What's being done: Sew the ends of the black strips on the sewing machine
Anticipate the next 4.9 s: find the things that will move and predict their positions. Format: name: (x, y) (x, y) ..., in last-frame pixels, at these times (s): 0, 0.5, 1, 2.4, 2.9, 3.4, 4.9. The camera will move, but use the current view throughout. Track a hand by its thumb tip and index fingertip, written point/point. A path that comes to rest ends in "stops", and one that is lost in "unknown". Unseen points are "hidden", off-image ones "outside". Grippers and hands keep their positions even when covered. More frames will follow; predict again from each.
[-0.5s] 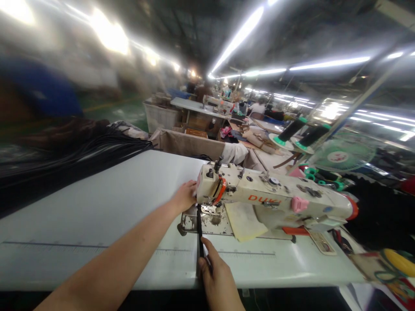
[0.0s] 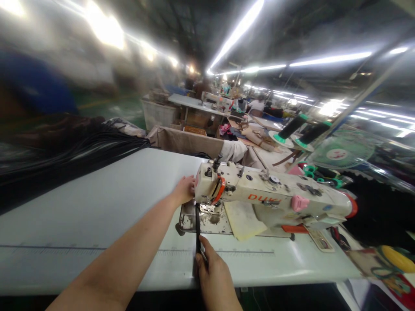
black strip: (202, 155) (203, 154) (179, 173) hidden hidden hidden hidden
black strip: (198, 242) (198, 243) (197, 225) (198, 215) (198, 213) (198, 214) (198, 239)
small thread snips: (204, 253) (206, 248) hidden hidden hidden hidden (219, 244)
left hand: (197, 190)/(201, 183) (196, 186)/(197, 186) (177, 190)/(176, 195) unknown
right hand: (200, 254)/(197, 234) (203, 248)/(200, 232) (194, 232)/(188, 240) (201, 243)/(199, 223) (202, 242)/(199, 223) (202, 243)/(198, 223) (206, 240)/(205, 241)

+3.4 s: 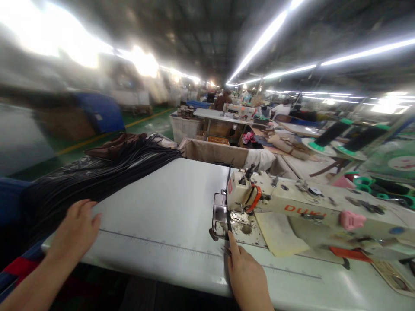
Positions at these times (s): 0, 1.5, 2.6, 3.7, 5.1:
black strip: (229, 223) (231, 247) (229, 222) (223, 205) hidden
left hand: (100, 208)/(100, 198) (235, 265)/(232, 229) (233, 259)/(232, 237) (226, 219)/(228, 205) unknown
right hand: (235, 253)/(229, 232) (241, 250)/(238, 251) (242, 251)/(242, 257) (244, 254)/(243, 260) (245, 255)/(244, 262)

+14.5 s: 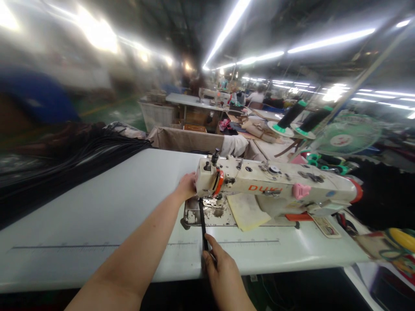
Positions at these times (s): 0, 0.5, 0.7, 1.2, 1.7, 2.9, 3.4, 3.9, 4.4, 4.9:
black strip: hidden (196, 184) (194, 178) (179, 176) (160, 181) hidden hidden hidden hidden hidden
black strip: (205, 237) (204, 236) (205, 235) (202, 216) (200, 209) (202, 211) (202, 210) (202, 209) (201, 216) (203, 228)
small thread snips: (212, 254) (211, 251) (216, 248) (196, 244) (182, 223) hidden hidden hidden (199, 242) hidden
right hand: (207, 251)/(205, 233) (207, 248)/(205, 231) (213, 246)/(209, 228) (196, 227)/(192, 235) (180, 210)/(176, 225) (206, 237)/(202, 218) (206, 237)/(202, 218) (206, 237)/(202, 218) (206, 243)/(203, 220) (206, 245)/(204, 222)

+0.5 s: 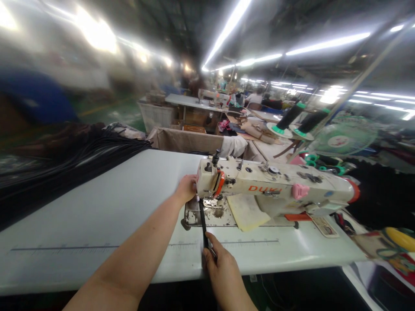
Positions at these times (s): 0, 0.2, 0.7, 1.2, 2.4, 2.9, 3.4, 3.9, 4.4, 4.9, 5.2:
black strip: (196, 185) (195, 179) (180, 177) (161, 182) hidden hidden hidden hidden hidden hidden hidden
black strip: (205, 237) (206, 235) (202, 217) (201, 209) (202, 211) (202, 211) (202, 210) (202, 217) (204, 229) (204, 233) (203, 224)
small thread snips: (212, 251) (217, 249) (197, 244) (183, 224) hidden hidden hidden (199, 243) hidden hidden hidden
left hand: (198, 186)/(203, 183) (196, 183)/(198, 182) (181, 191)/(181, 196) (163, 218)/(162, 215) unknown
right hand: (208, 248)/(205, 232) (214, 247)/(210, 229) (197, 228)/(193, 235) (181, 211)/(177, 226) (206, 237)/(202, 219) (206, 237)/(202, 218) (206, 238)/(202, 219) (207, 244)/(204, 221) (206, 246)/(205, 223) (208, 248)/(205, 225) (205, 241)/(205, 227)

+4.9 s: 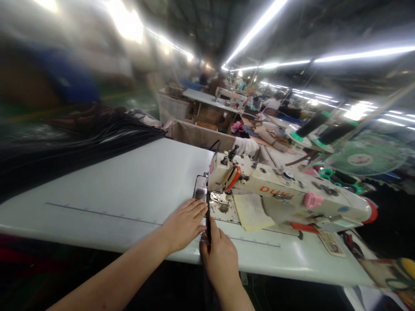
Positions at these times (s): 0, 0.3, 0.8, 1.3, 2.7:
black strip: (208, 225) (208, 216) (208, 203) (208, 199) (205, 190)
left hand: (207, 226)/(209, 209) (207, 227)/(209, 208) (209, 230)/(210, 207) (206, 223)/(210, 211) (203, 199)/(207, 196)
right hand: (209, 239)/(210, 217) (209, 231)/(210, 219) (219, 224)/(217, 228) (219, 226)/(217, 230) (218, 228)/(216, 233)

